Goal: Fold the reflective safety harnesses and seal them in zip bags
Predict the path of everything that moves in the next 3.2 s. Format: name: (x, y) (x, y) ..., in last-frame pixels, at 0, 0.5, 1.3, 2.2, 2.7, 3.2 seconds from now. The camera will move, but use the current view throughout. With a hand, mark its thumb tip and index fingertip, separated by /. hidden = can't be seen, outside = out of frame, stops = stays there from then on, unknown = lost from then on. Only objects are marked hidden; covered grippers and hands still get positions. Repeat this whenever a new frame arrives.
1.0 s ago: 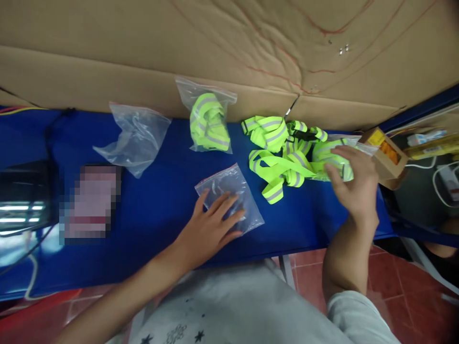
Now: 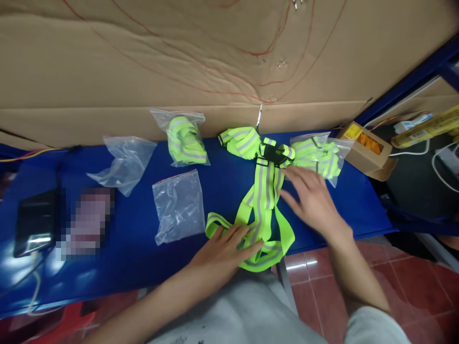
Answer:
neon reflective harness with black buckle: (260, 210) (259, 211) (243, 220) hidden hidden (231, 216)
left hand: (234, 257)/(263, 245) (226, 207)/(240, 190) (219, 173)/(225, 162) unknown
right hand: (282, 194)/(279, 174) (268, 169)/(264, 139) (233, 176)/(223, 154) unknown

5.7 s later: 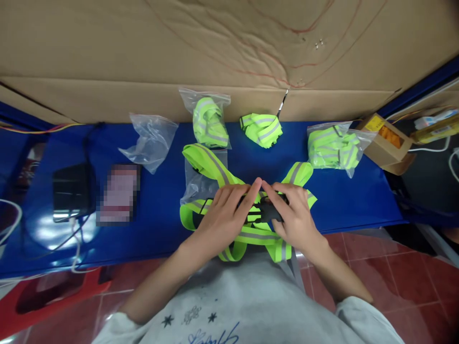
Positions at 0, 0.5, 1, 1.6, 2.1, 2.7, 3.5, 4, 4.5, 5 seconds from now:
neon reflective harness with black buckle: (251, 210) (250, 210) (249, 210) (248, 199) (225, 178) (219, 167) (227, 160) (233, 141) (237, 154) (236, 155)
left hand: (239, 205)/(263, 180) (238, 199)/(256, 172) (238, 201)/(255, 173) (258, 189)/(244, 63) (205, 88)/(215, 69) (200, 143)/(215, 138) (197, 103)/(221, 130) (245, 130)/(236, 93) (252, 132)/(249, 104) (258, 143)/(276, 145)
right hand: (278, 210)/(263, 182) (280, 205)/(261, 177) (275, 205)/(257, 180) (273, 140)/(270, 25) (258, 90)/(228, 94) (270, 114)/(229, 110) (244, 103)/(242, 120) (238, 100)/(234, 106) (237, 104)/(234, 85) (264, 110)/(266, 19)

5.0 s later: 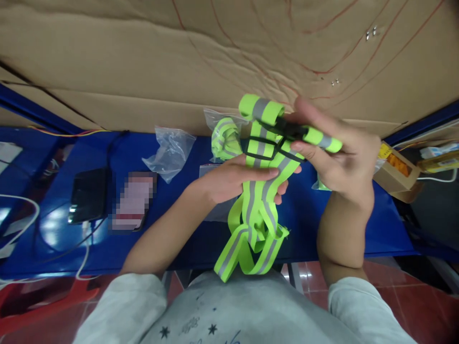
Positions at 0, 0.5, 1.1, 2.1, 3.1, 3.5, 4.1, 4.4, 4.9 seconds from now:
neon reflective harness with black buckle: (264, 182) (252, 179) (249, 180) (248, 165) (209, 131) (182, 117) (180, 113) (200, 124) (219, 126)
left hand: (284, 172)/(299, 173) (271, 144)/(285, 162) (266, 148)/(286, 164) (241, 118)/(262, 120) (192, 98)/(177, 63) (148, 73)/(143, 58) (144, 72)/(144, 65) (165, 80)/(183, 81) (184, 88)/(174, 89)
right hand: (294, 145)/(312, 87) (307, 177)/(305, 84) (284, 144)/(258, 132) (267, 152)/(246, 133) (251, 173)/(265, 157) (257, 197)/(257, 169) (214, 186)/(224, 164) (213, 175)/(225, 163) (259, 141)/(270, 138)

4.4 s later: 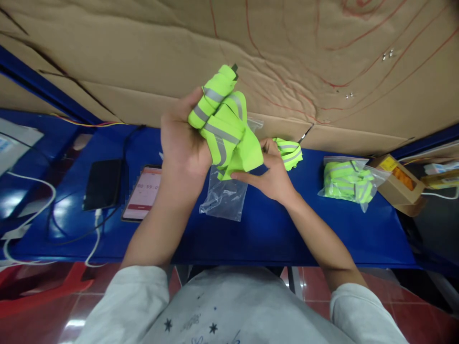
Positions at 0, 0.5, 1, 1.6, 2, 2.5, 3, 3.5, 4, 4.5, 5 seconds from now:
clear zip bag: (226, 194) (226, 194) (226, 194) (226, 194) (226, 194) (226, 194) (226, 194) (226, 194) (226, 194) (226, 194) (235, 192)
neon reflective harness with black buckle: (227, 124) (246, 128) (237, 113) (260, 158) (274, 152) (272, 159) (263, 149) (275, 151) (247, 132) (267, 156) (293, 175)
left hand: (204, 83)/(220, 85) (221, 91)/(210, 92) (234, 99)/(208, 86) (277, 157)/(265, 101) (285, 148)/(273, 122) (285, 162)/(289, 152) (283, 146)/(282, 140) (280, 158)/(277, 145) (258, 120)/(265, 127) (279, 159)/(287, 118) (240, 213)/(241, 198)
right hand: (231, 173)/(242, 163) (281, 144)/(289, 142) (287, 147)/(285, 152) (289, 153)/(278, 120) (280, 149)/(283, 126) (290, 145)/(285, 126) (281, 162)/(268, 141) (273, 152)/(277, 126) (255, 167)/(245, 131) (268, 165)/(258, 131) (286, 177)/(289, 161)

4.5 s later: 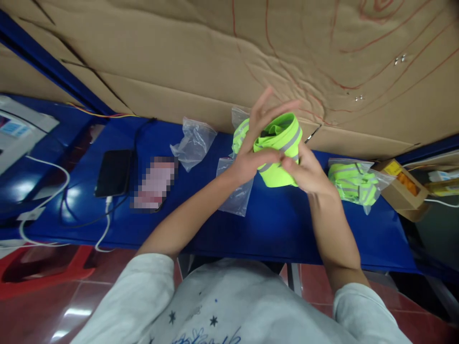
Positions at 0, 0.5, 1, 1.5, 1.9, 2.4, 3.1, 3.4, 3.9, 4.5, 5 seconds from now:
clear zip bag: (235, 190) (241, 187) (248, 203) (249, 208) (255, 204) (250, 206) (248, 206) (246, 208) (245, 204) (253, 197) (262, 187)
neon reflective harness with black buckle: (279, 150) (299, 173) (299, 185) (293, 188) (290, 205) (286, 209) (284, 214) (284, 215) (278, 209) (280, 204) (286, 195)
left hand: (292, 153)/(300, 114) (246, 208)/(246, 193) (257, 206)/(257, 177) (269, 223)/(269, 187) (273, 222)/(279, 187) (269, 226)/(271, 184) (274, 237)/(273, 191) (273, 235)/(269, 189) (273, 222)/(271, 189) (276, 219)/(278, 184) (284, 210)/(290, 178)
right hand: (280, 158)/(269, 127) (292, 174)/(296, 159) (294, 185)/(296, 171) (289, 188)/(287, 175) (287, 210)/(283, 193) (281, 205)/(277, 195) (277, 206)/(274, 197) (277, 211)/(276, 201) (274, 208)/(275, 194) (285, 205)/(280, 189) (290, 198)/(289, 185)

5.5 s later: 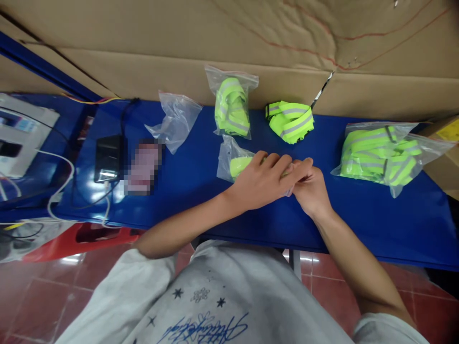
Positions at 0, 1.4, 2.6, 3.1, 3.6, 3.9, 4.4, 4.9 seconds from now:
clear zip bag: (251, 166) (244, 184) (245, 184) (246, 185) (244, 187) (244, 188) (244, 193) (245, 200)
neon reflective harness with black buckle: (248, 168) (243, 190) (243, 190) (244, 192) (242, 194) (242, 195) (243, 201) (244, 206)
left hand: (288, 180)/(305, 161) (240, 153)/(253, 160) (236, 150)/(247, 154) (250, 170)/(252, 156) (251, 174)/(254, 158) (251, 175)/(255, 159) (255, 182)/(260, 166) (257, 185)/(263, 172)
right hand: (274, 177)/(288, 185) (272, 172)/(272, 166) (271, 167)/(276, 170) (276, 169)/(280, 170) (276, 172)/(278, 170) (276, 172)/(275, 169) (265, 178)/(267, 177) (263, 179)/(263, 178)

